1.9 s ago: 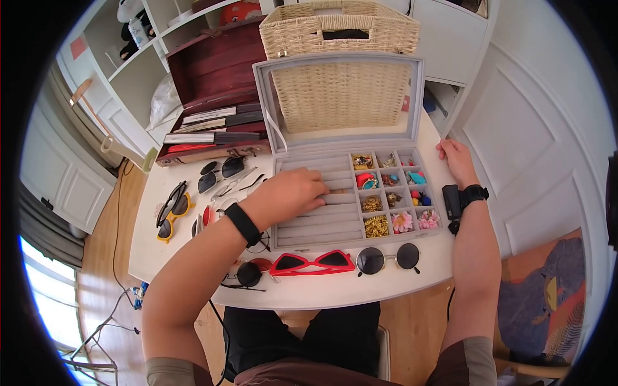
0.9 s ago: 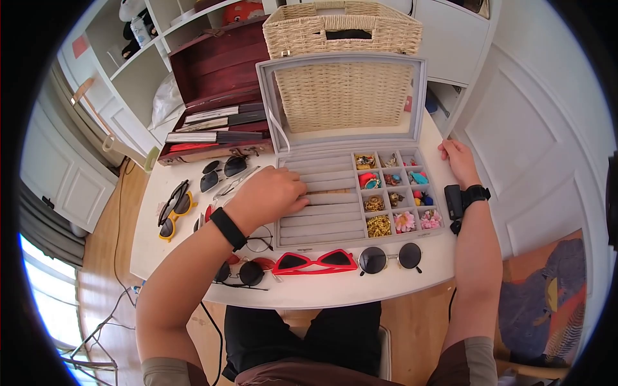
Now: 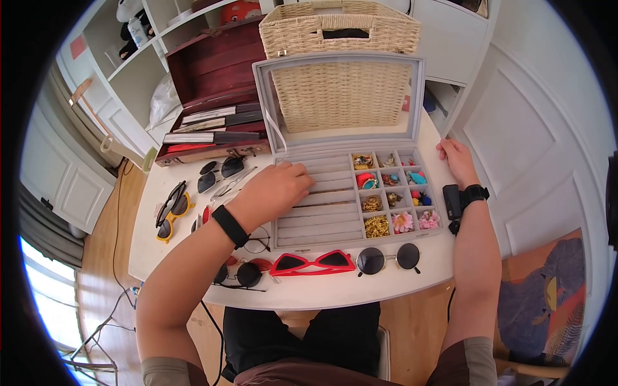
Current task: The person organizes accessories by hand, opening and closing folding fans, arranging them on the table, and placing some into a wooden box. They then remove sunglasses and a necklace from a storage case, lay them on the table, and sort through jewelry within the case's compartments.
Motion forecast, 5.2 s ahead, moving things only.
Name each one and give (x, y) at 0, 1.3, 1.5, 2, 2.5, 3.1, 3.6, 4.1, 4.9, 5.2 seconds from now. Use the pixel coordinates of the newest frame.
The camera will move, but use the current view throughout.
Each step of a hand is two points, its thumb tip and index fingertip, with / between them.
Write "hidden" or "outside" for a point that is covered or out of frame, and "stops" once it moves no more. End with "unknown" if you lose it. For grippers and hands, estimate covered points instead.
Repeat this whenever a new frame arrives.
left hand: (304, 194)/(308, 185) (305, 187)/(307, 179) (301, 184)/(302, 176) (303, 183)/(304, 177) (306, 183)/(313, 176) (305, 184)/(313, 175) (311, 185)/(318, 169) (315, 185)/(320, 167) (321, 189)/(322, 164) (270, 189)/(274, 162)

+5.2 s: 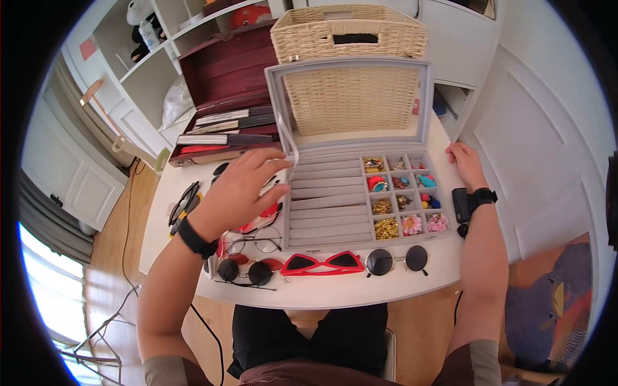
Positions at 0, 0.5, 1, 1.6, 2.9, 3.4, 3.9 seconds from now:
left hand: (282, 191)/(286, 164) (172, 272)/(166, 256) (169, 231)/(159, 216) (184, 258)/(169, 234) (172, 262)/(176, 253) (171, 263)/(176, 254) unknown
right hand: (452, 144)/(448, 155) (453, 143)/(449, 152) (455, 143)/(450, 153) (454, 143)/(449, 152) (455, 136)/(450, 143) (426, 156)/(429, 155) (418, 166)/(407, 156)

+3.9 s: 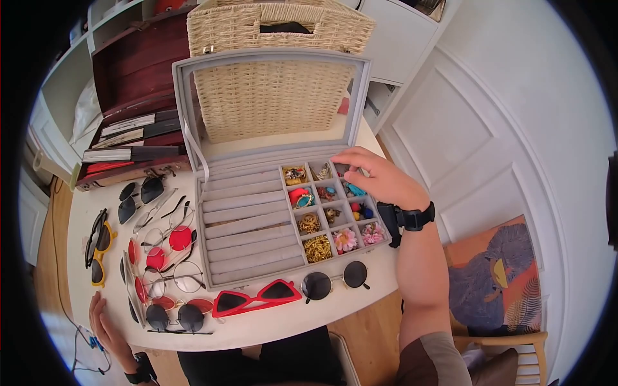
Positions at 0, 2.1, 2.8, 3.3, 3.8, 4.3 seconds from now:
small gold and pearl jewelry piece: (323, 172) (322, 173) (324, 159) (322, 168) stops
right hand: (349, 174)/(335, 163) (338, 174)/(335, 173) (343, 162)/(341, 157) (341, 170)/(334, 161) (338, 176)/(333, 169) (338, 177)/(331, 171)

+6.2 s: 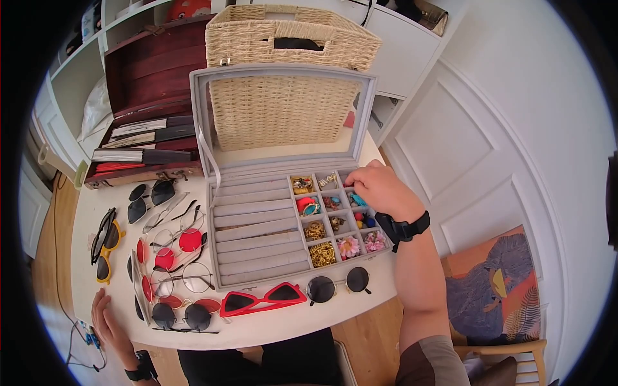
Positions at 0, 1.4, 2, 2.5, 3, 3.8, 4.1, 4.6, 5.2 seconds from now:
right hand: (358, 184)/(350, 184) (357, 178)/(352, 176) (360, 175)/(355, 173) (364, 173)/(356, 170) (363, 174)/(354, 175) (357, 195)/(357, 191) (357, 198)/(355, 190) (364, 181)/(362, 183) (364, 179)/(362, 184)

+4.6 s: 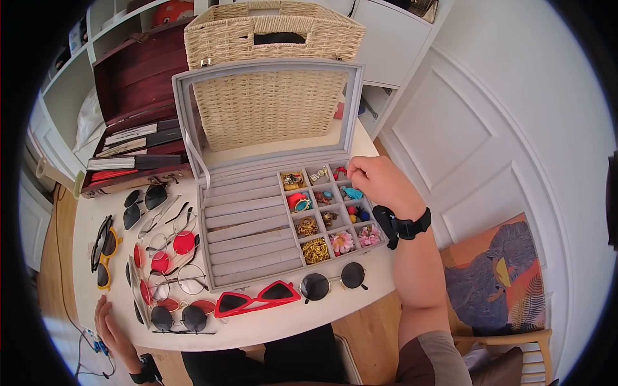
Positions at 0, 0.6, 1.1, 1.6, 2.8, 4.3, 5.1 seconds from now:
right hand: (355, 174)/(353, 176) (355, 172)/(353, 177) (342, 197)/(333, 197) (333, 201)/(335, 199) (331, 199)/(335, 201) (330, 188)/(324, 189) (332, 182)/(326, 178)

